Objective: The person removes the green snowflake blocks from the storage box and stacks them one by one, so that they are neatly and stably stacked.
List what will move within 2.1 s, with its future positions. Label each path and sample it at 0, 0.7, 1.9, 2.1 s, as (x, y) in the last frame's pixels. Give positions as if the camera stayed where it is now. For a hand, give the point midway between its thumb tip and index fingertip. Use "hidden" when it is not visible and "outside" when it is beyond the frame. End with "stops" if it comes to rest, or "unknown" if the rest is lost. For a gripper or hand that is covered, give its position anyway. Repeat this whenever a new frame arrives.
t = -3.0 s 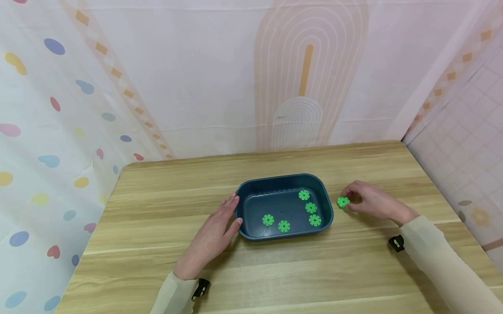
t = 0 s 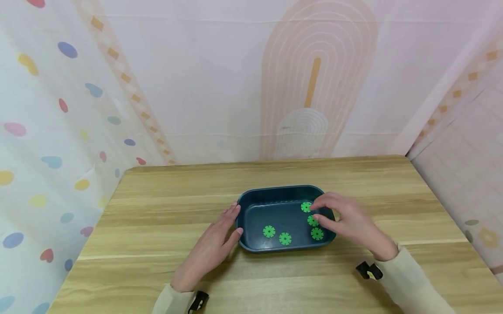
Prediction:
right hand: (301, 213) (268, 225) (256, 228) (256, 228)

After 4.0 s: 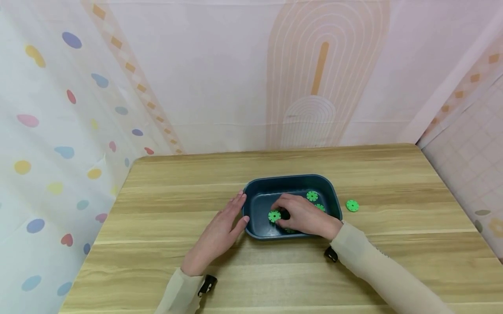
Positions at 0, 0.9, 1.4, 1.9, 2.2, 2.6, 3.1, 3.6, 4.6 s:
green snowflake block: (274, 216) (279, 209) (285, 207) (295, 207) (305, 205) (318, 201) (336, 195) (350, 193) (354, 201)
right hand: (262, 216) (267, 211) (273, 209) (282, 209) (292, 207) (305, 201) (323, 196) (336, 194) (342, 201)

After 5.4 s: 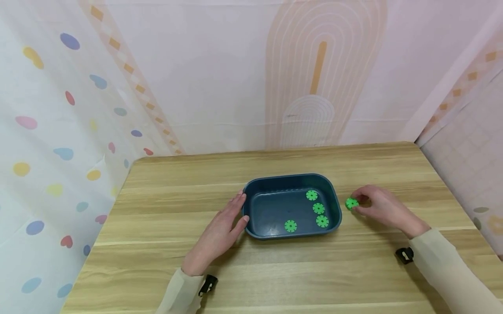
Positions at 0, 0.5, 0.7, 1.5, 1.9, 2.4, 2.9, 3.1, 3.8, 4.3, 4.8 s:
right hand: (339, 204) (339, 204) (339, 204) (338, 204) (340, 200) (332, 191) (308, 201) (300, 204) (280, 213) (277, 218) (278, 221)

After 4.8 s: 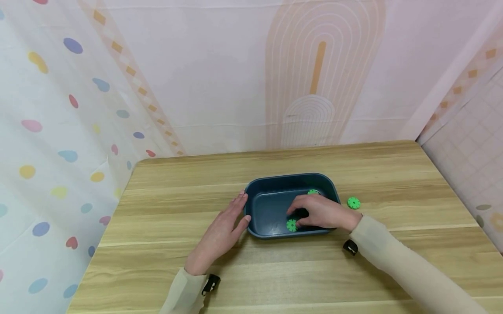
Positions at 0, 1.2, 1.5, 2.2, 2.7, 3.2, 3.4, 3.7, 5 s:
green snowflake block: (292, 225) (292, 225) (292, 225) (289, 219) (290, 220) (290, 217) (289, 215) (288, 213) (302, 206)
right hand: (280, 221) (280, 225) (280, 226) (277, 220) (276, 222) (276, 219) (275, 217) (275, 215) (288, 208)

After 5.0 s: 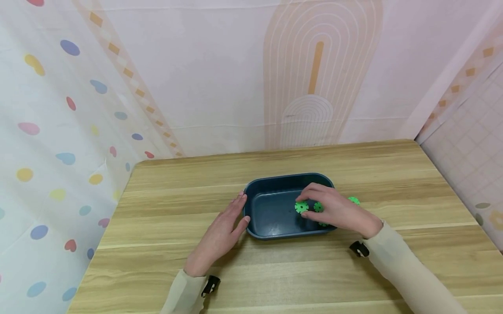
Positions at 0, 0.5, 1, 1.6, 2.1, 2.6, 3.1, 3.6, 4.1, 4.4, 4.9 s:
green snowflake block: (301, 207) (312, 202) (324, 199) (339, 197) (347, 196) (353, 196) (354, 197) (353, 198) stops
right hand: (288, 209) (298, 206) (309, 201) (325, 200) (333, 199) (338, 198) (340, 197) (339, 198) stops

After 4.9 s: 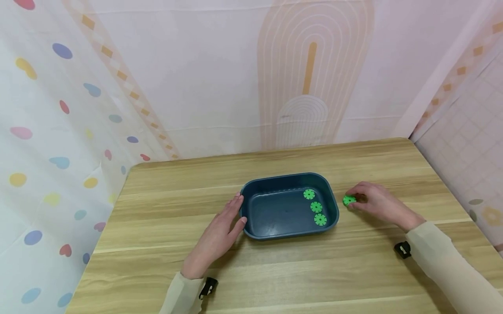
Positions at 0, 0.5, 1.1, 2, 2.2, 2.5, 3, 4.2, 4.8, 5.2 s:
green snowflake block: (309, 194) (309, 194) (309, 194) (309, 194) (309, 194) (309, 194) (309, 194) hidden (292, 205) (291, 205)
right hand: (334, 200) (335, 200) (335, 201) (333, 191) (329, 191) (322, 193) (303, 197) (280, 202) (276, 207) (280, 201)

